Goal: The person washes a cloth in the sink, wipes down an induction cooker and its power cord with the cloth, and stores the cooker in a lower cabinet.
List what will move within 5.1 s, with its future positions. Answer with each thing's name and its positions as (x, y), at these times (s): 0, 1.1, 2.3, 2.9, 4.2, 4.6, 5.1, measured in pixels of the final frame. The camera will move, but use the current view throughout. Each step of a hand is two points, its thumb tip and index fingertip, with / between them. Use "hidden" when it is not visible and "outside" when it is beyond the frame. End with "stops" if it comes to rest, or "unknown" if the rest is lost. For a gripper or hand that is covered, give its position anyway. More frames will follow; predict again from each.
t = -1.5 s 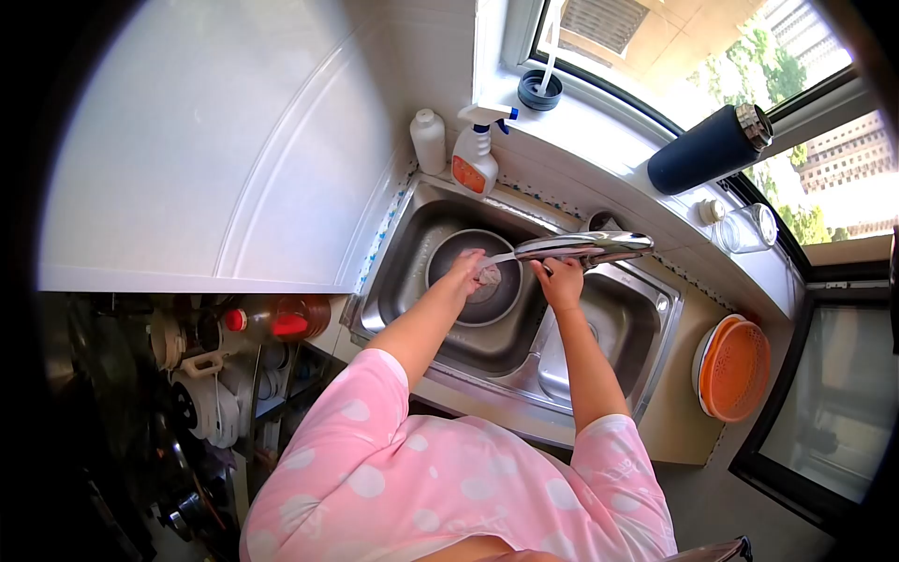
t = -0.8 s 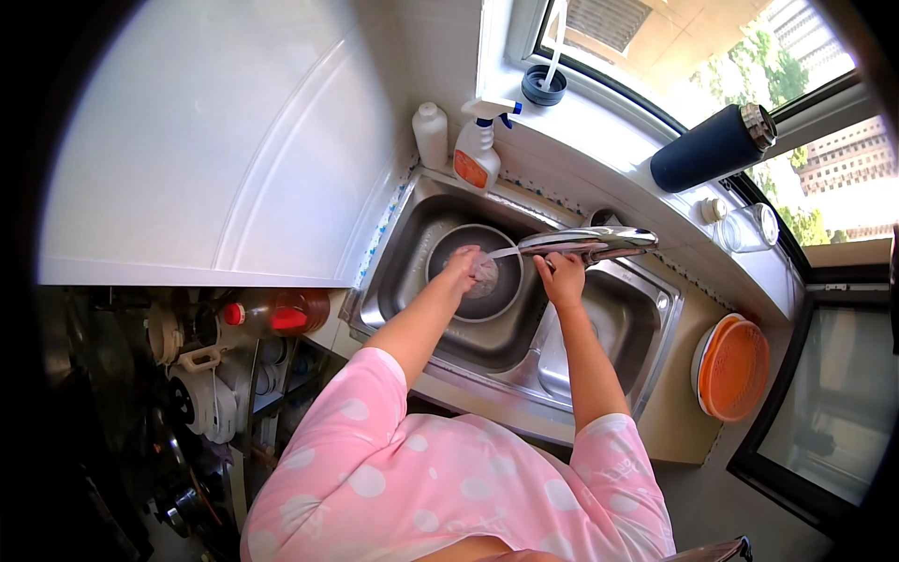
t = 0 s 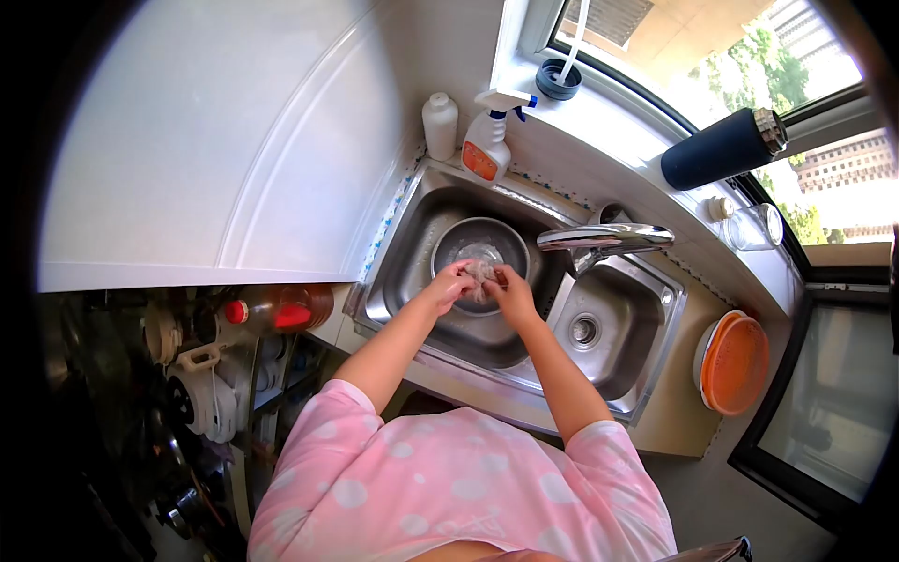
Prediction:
small whitish cloth: (479, 278) (466, 275) (470, 283) (476, 290) (501, 324) (365, 464) outside
left hand: (473, 282)/(478, 265) (457, 270)/(447, 267) (455, 267)/(467, 272) (471, 255)/(476, 253) (495, 313)/(484, 294) (305, 449)/(334, 443) outside
right hand: (489, 284)/(494, 272) (477, 267)/(486, 258) (475, 285)/(482, 273) (481, 319)/(479, 311) (497, 345)/(501, 312) (353, 449)/(330, 434) outside

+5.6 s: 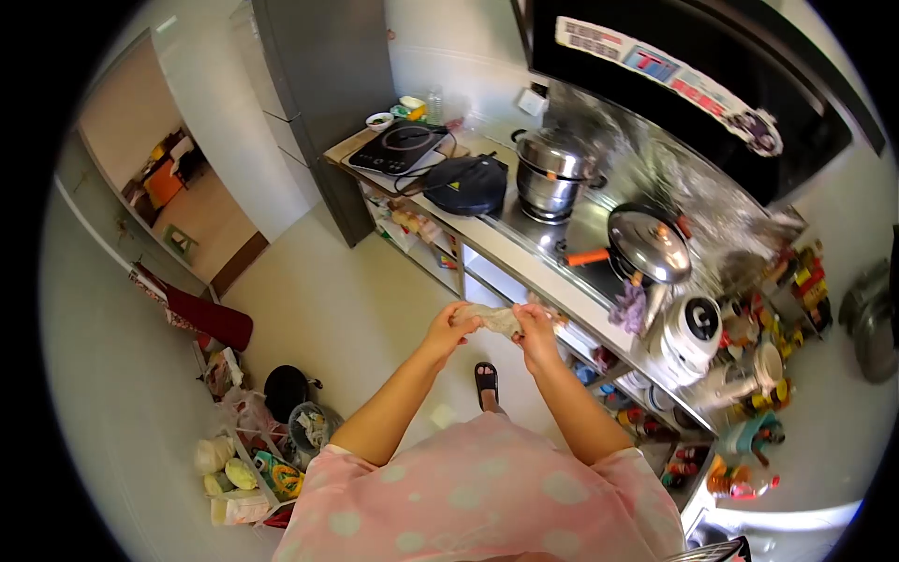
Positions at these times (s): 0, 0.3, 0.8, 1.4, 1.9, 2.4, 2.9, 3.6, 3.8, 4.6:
small whitish cloth: (493, 319) (481, 246) (443, 176) (396, 157) (390, 152) (415, 159) (446, 168) (409, 171) (407, 174) hidden
black power cord: (426, 173) (426, 173) (426, 173) (426, 173) (420, 151) (410, 162) (450, 192) (437, 177) stops
left hand: (477, 319)/(473, 309) (461, 233)/(462, 237) (405, 187)/(411, 189) (360, 152)/(364, 153) (352, 136)/(356, 137) (382, 134)/(385, 136) (385, 137)/(388, 140) (370, 139)/(372, 140) (373, 140)/(376, 146) (372, 131)/(374, 144)
right hand: (515, 306)/(516, 312) (497, 234)/(490, 239) (447, 167)/(446, 171) (396, 147)/(398, 149) (386, 145)/(398, 140) (386, 150)/(393, 152) (454, 156)/(463, 162) (415, 160)/(425, 167) (408, 163)/(422, 171) (395, 160)/(400, 172)

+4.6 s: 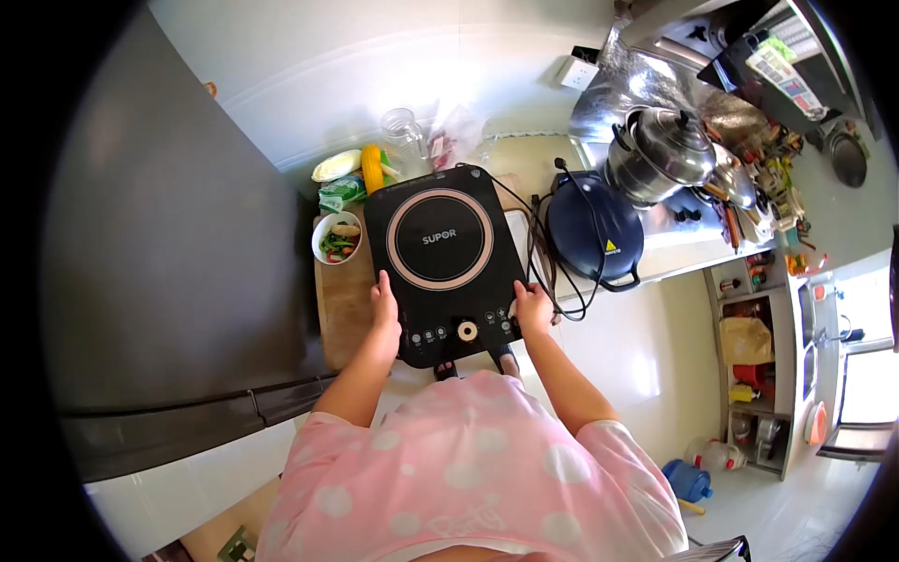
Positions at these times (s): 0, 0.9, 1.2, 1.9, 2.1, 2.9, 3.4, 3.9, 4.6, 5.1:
small whitish cloth: hidden (498, 300) (476, 265) (437, 222) (420, 260) (488, 197) (397, 234) (470, 229) (398, 201) (383, 241)
left hand: (381, 271)/(390, 280) (390, 281)/(390, 284) (389, 284)/(381, 276) (393, 290)/(378, 276) stops
right hand: (517, 284)/(528, 288) (500, 286)/(508, 279) (486, 289)/(481, 270) (437, 243)/(435, 223) (422, 276)/(418, 265) (476, 215)/(487, 192) (404, 259)/(389, 237) (482, 249)/(464, 229) (399, 214)/(389, 202) (397, 254)/(373, 247)

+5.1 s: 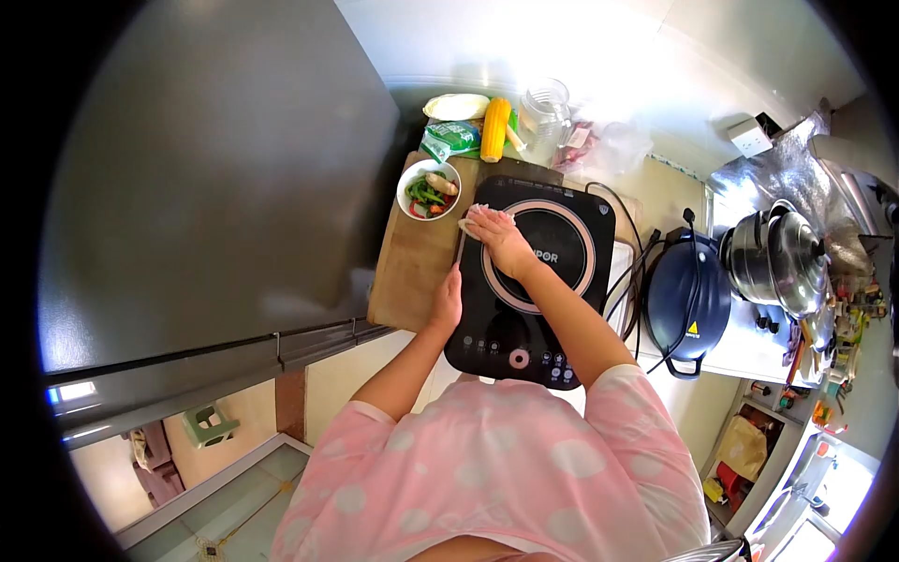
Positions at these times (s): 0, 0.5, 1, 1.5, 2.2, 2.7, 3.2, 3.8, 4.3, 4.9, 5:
small whitish cloth: (480, 221) (478, 315) (572, 271) (503, 328) (599, 292) (577, 358) (452, 357) (540, 317) (577, 343) (475, 338) (506, 313)
right hand: (489, 241)/(467, 223) (495, 332)/(472, 323) (571, 286)/(567, 269) (510, 343)/(502, 333) (599, 305)/(594, 292) (571, 375)/(573, 359) (460, 377)/(450, 366) (541, 336)/(537, 317) (575, 354)/(576, 340) (485, 357)/(473, 340) (510, 326)/(506, 312)

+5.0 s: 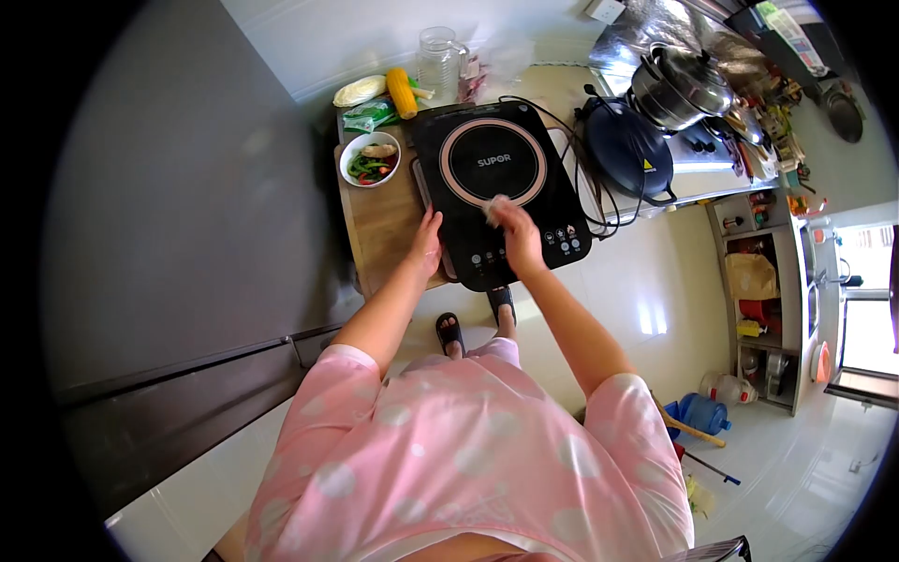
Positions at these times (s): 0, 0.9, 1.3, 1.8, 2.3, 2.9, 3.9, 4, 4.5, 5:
small whitish cloth: (494, 209) (473, 284) (561, 273) (548, 233) (492, 272) (538, 175) (533, 122) (525, 113) (463, 123) (440, 171)
right hand: (504, 220)/(495, 208) (486, 292)/(477, 296) (562, 271)/(563, 275) (535, 241)/(547, 221) (478, 287)/(464, 274) (518, 192)/(532, 167) (512, 133)/(526, 111) (505, 122)/(519, 102) (444, 140)/(449, 113) (428, 196)/(418, 169)

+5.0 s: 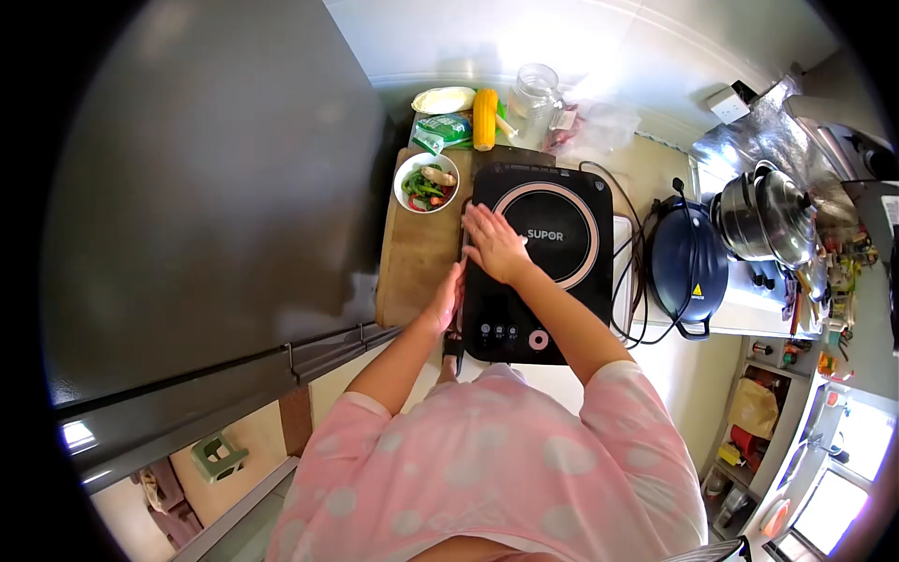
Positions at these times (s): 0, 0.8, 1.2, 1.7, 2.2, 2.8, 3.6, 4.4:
small whitish cloth: (487, 229) (530, 327) (608, 297) (620, 298) (654, 306) (662, 309) (581, 271) (520, 239)
black induction cooker: (541, 261) (542, 266) (544, 268) (545, 265) (576, 269) (597, 263) (542, 267) (494, 245)
left hand: (459, 263)/(476, 260) (476, 274)/(478, 256) (476, 274)/(473, 256) (471, 269)/(465, 250) (496, 274)/(498, 256) (539, 270)/(533, 258) (544, 287)/(551, 252) (492, 296)/(491, 208)
right hand: (466, 250)/(467, 218) (527, 352)/(527, 324) (595, 310)/(614, 289) (600, 302)/(609, 284) (632, 321)/(653, 287) (630, 324)/(661, 288) (558, 291)/(595, 256) (527, 240)/(526, 228)

